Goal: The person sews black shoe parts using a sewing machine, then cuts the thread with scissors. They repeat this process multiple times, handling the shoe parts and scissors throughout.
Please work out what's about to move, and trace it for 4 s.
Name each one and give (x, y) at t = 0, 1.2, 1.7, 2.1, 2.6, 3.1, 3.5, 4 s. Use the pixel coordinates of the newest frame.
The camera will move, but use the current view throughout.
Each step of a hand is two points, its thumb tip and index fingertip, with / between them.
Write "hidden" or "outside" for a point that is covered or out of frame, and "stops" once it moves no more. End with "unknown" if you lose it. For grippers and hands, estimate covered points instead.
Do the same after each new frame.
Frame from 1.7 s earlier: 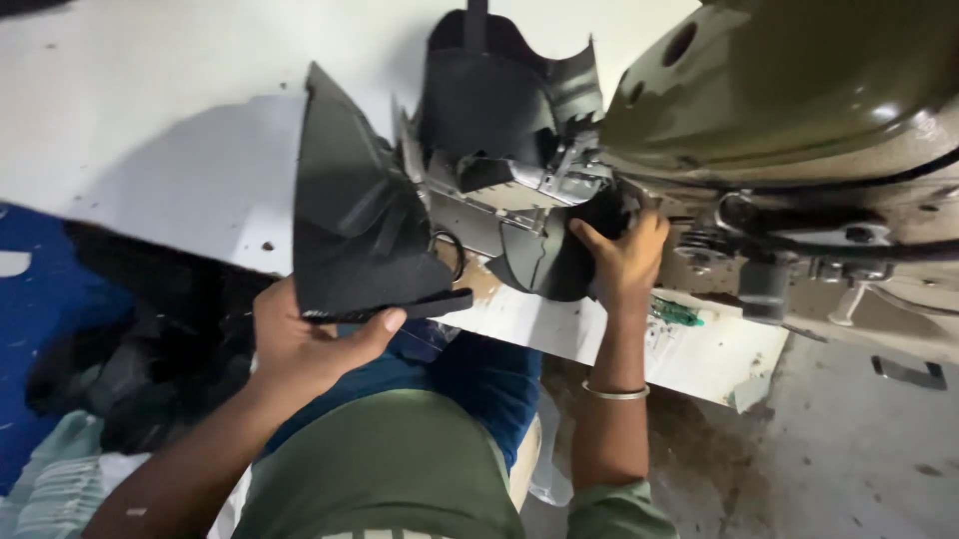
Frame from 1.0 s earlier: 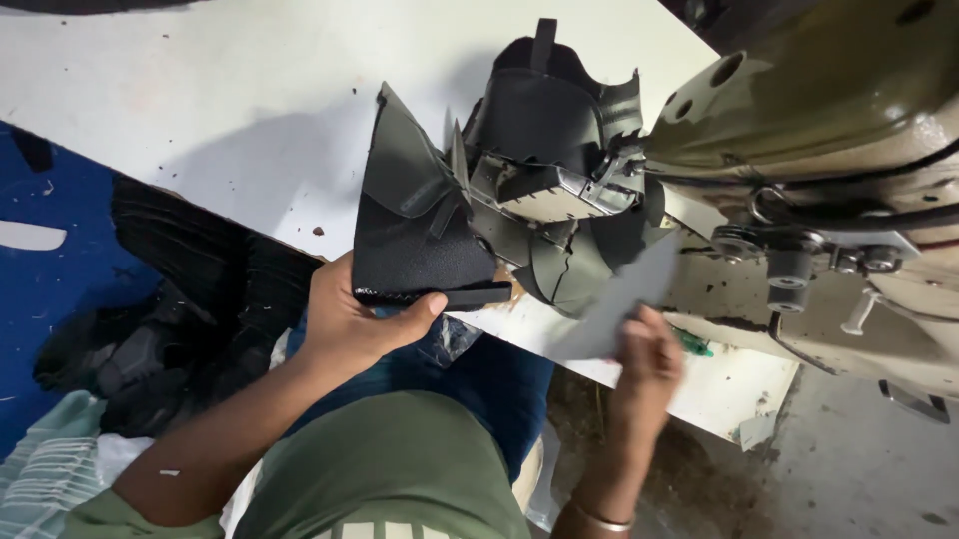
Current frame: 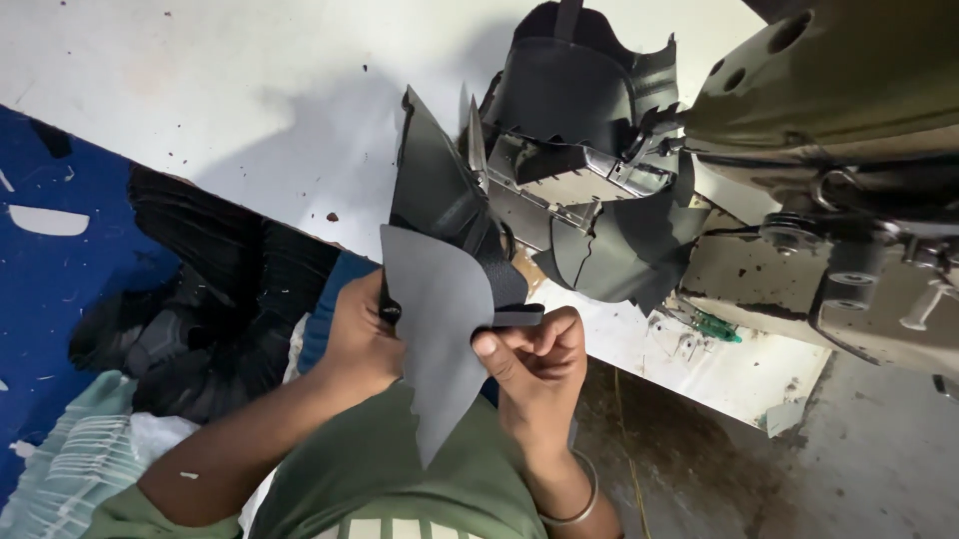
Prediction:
black shoe upper with pull loop: (439, 202) (432, 209) (430, 207) (449, 214) (448, 213) (443, 221) (446, 304) (586, 324)
dark grey notched heel piece: (441, 322) (481, 302) (474, 284) (455, 292) (454, 275) (448, 278) (408, 330) (514, 341)
left hand: (455, 344)/(446, 299) (483, 326)/(489, 303) (479, 311)/(481, 284) (458, 315)/(466, 289) (464, 304)/(478, 274) (456, 311)/(463, 266) (420, 380)/(419, 301) (503, 385)/(549, 304)
right hand: (487, 342)/(538, 345) (511, 316)/(554, 335) (516, 307)/(562, 283) (477, 327)/(494, 244) (471, 321)/(495, 241) (475, 326)/(497, 264) (490, 303)/(504, 296) (633, 365)/(611, 337)

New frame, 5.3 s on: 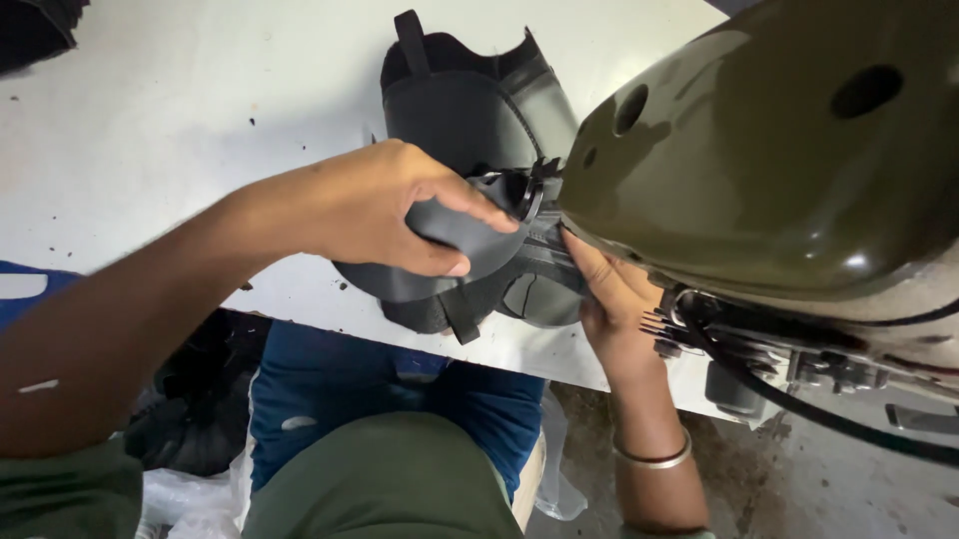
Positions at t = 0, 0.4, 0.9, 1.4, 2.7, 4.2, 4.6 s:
black shoe upper with pull loop: (487, 269) (477, 234) (489, 217) (493, 179) (510, 173) (475, 103) (475, 103)
black shoe upper with pull loop: (468, 108) (468, 108) (468, 108) (468, 108) (468, 108) (198, 95) (53, 207)
dark grey notched heel piece: (465, 240) (460, 212) (469, 218) (487, 187) (490, 142) (458, 117) (458, 117)
black-handled scissors: (354, 222) (354, 222) hidden hidden hidden (392, 273) (408, 289)
left hand: (457, 276)/(512, 229) (479, 244)/(500, 214) (504, 255)/(490, 190) (529, 238)/(503, 154) (520, 176)/(504, 96) (292, 198)/(254, 176) (127, 309)/outside
right hand: (594, 280)/(568, 231) (594, 222)/(598, 198) (547, 171)/(548, 122) (553, 171)/(557, 137) (577, 229)/(606, 195) (393, 347)/(401, 333) (385, 308)/(398, 302)

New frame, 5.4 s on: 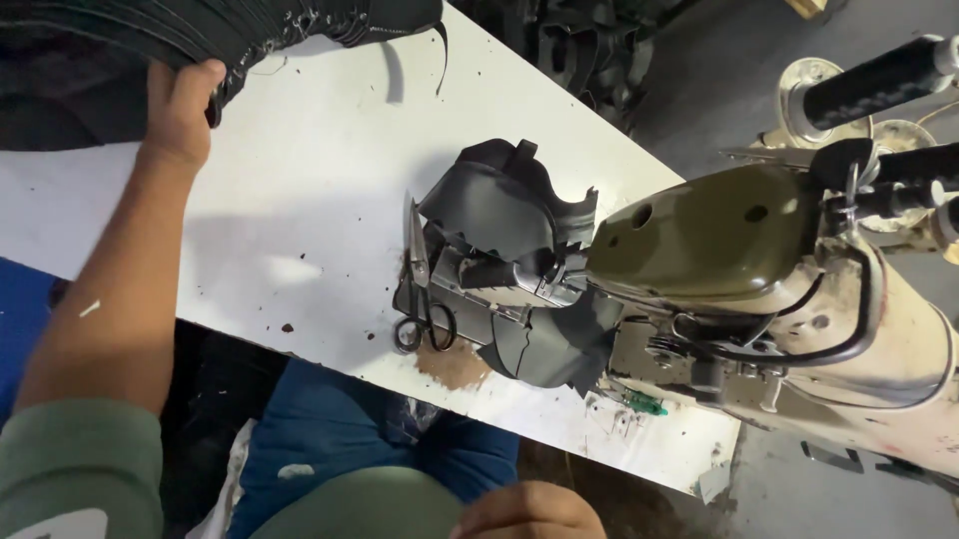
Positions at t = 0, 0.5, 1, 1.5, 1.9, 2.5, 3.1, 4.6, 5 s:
black shoe upper with pull loop: hidden (272, 273) (422, 356) (433, 370) (425, 363) (424, 358) (413, 324) stops
dark grey notched heel piece: hidden hidden hidden hidden hidden hidden (597, 330) (421, 425) (419, 432)
left hand: (210, 64)/(210, 34) (360, 340)/(352, 325) (445, 447)/(445, 420) (461, 465)/(470, 412) (452, 453)/(461, 413) (451, 450)/(450, 411) (436, 418)/(433, 384) (428, 447)/(422, 405) (423, 448)/(420, 409)
right hand: (488, 522)/(478, 527) (417, 411)/(424, 386) (528, 422)/(527, 425) (485, 450)/(495, 433) (490, 435)/(503, 419) (498, 429)/(495, 417) (571, 328)/(602, 313) (461, 442)/(501, 445) (460, 443)/(504, 446)

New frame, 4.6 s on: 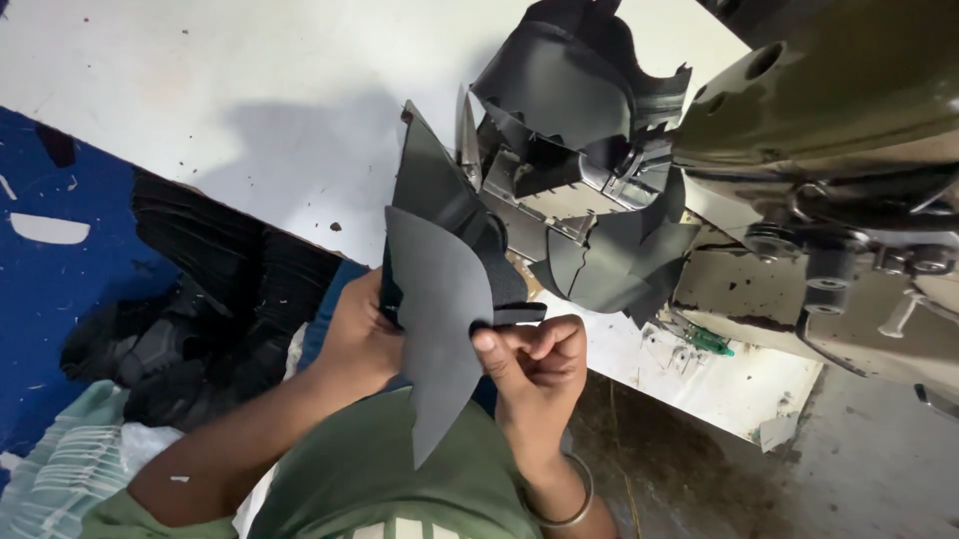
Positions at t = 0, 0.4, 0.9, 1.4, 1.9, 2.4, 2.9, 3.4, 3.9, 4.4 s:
black shoe upper with pull loop: (447, 210) (442, 211) (439, 214) (425, 213) (421, 220) (430, 222) (430, 227) (421, 230) (504, 357) (611, 295)
dark grey notched heel piece: (442, 317) (440, 326) (449, 329) (470, 292) (459, 291) (435, 293) (441, 279) (423, 276) (434, 382) (560, 292)
left hand: (448, 341)/(443, 296) (443, 343)/(441, 302) (440, 336)/(449, 293) (472, 324)/(471, 308) (458, 325)/(461, 306) (445, 312)/(424, 260) (454, 328)/(461, 289) (436, 325)/(437, 273) (432, 447)/(470, 364) (554, 338)/(606, 260)
right hand: (486, 340)/(533, 348) (485, 342)/(536, 350) (481, 333)/(535, 338) (510, 317)/(555, 332) (500, 328)/(499, 284) (455, 336)/(477, 267) (453, 338)/(479, 274) (458, 333)/(482, 268) (551, 369)/(586, 365) (651, 315)/(648, 296)

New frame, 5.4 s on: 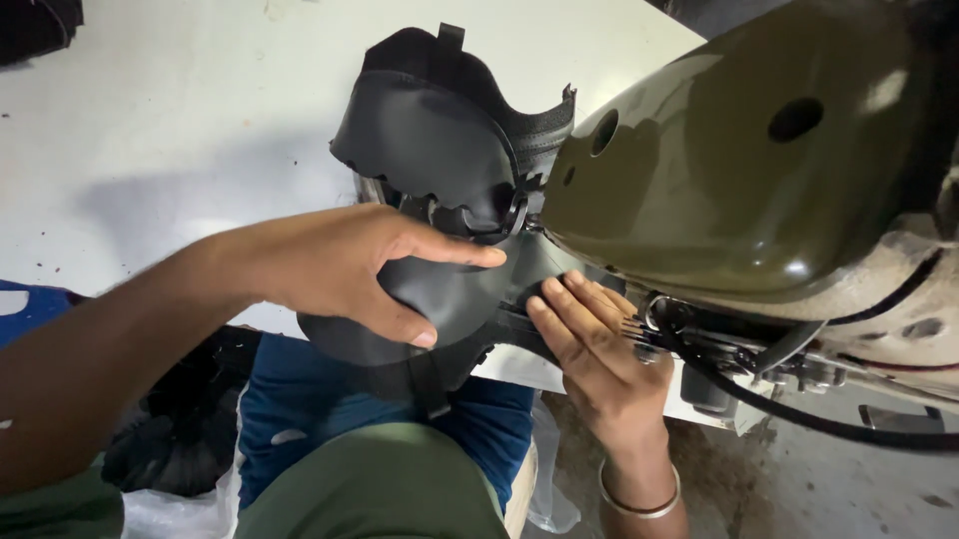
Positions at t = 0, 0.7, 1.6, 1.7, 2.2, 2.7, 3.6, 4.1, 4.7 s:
black shoe upper with pull loop: (487, 314) (474, 310) (475, 267) (465, 253) (471, 220) (462, 192) (477, 217) (488, 186) (453, 116)
dark grey notched heel piece: (442, 292) (439, 282) (450, 237) (447, 238) (457, 223) (453, 200) (463, 180) (463, 156) (443, 128)
left hand: (424, 350)/(497, 263) (412, 331)/(500, 248) (454, 285)/(488, 246) (463, 282)/(485, 250) (486, 252)/(469, 210) (495, 243)/(464, 168) (486, 231)/(497, 148) (502, 188)/(484, 125) (431, 175)/(431, 128)
right hand: (551, 330)/(533, 302) (543, 328)/(518, 293) (572, 271)/(571, 251) (572, 249)/(583, 228) (530, 170)/(538, 120) (533, 230)/(601, 164) (522, 287)/(551, 301) (587, 251)/(608, 225) (590, 219)/(619, 219)

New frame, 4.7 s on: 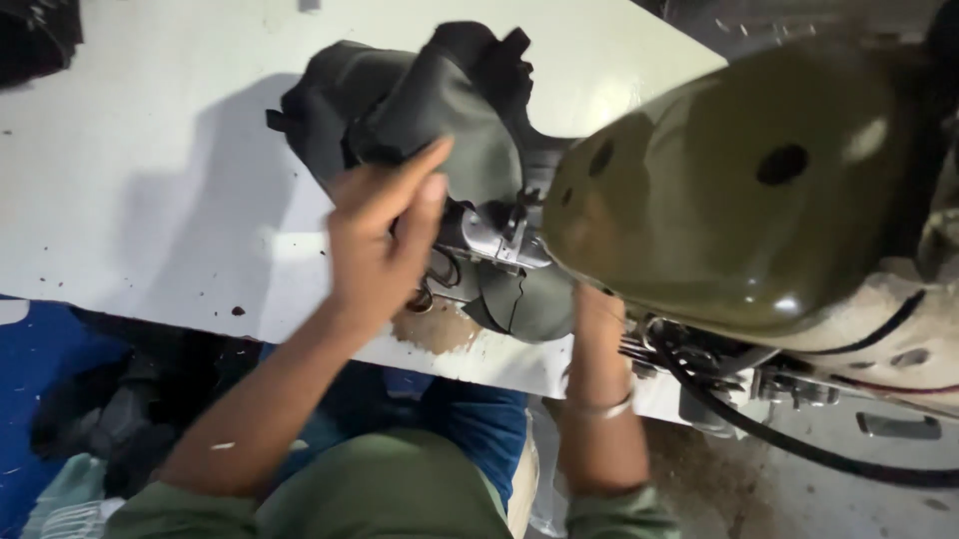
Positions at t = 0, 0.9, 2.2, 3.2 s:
black shoe upper with pull loop: (330, 105) (197, 176) hidden hidden
black shoe upper with pull loop: (457, 127) (441, 146) stops
black shoe upper with pull loop: hidden hidden outside (332, 347)
dark grey notched heel piece: (319, 123) (260, 262) hidden hidden
dark grey notched heel piece: (447, 138) (420, 164) stops
black-handled scissors: (437, 269) (346, 281) (364, 285) (394, 309)
left hand: (437, 184)/(439, 139) (271, 247)/(231, 226) (104, 156)/(37, 116) (386, 437)/(385, 389)
right hand: (586, 227)/(613, 228) (375, 346)/(382, 335) (387, 342)/(404, 329) (425, 428)/(436, 416)

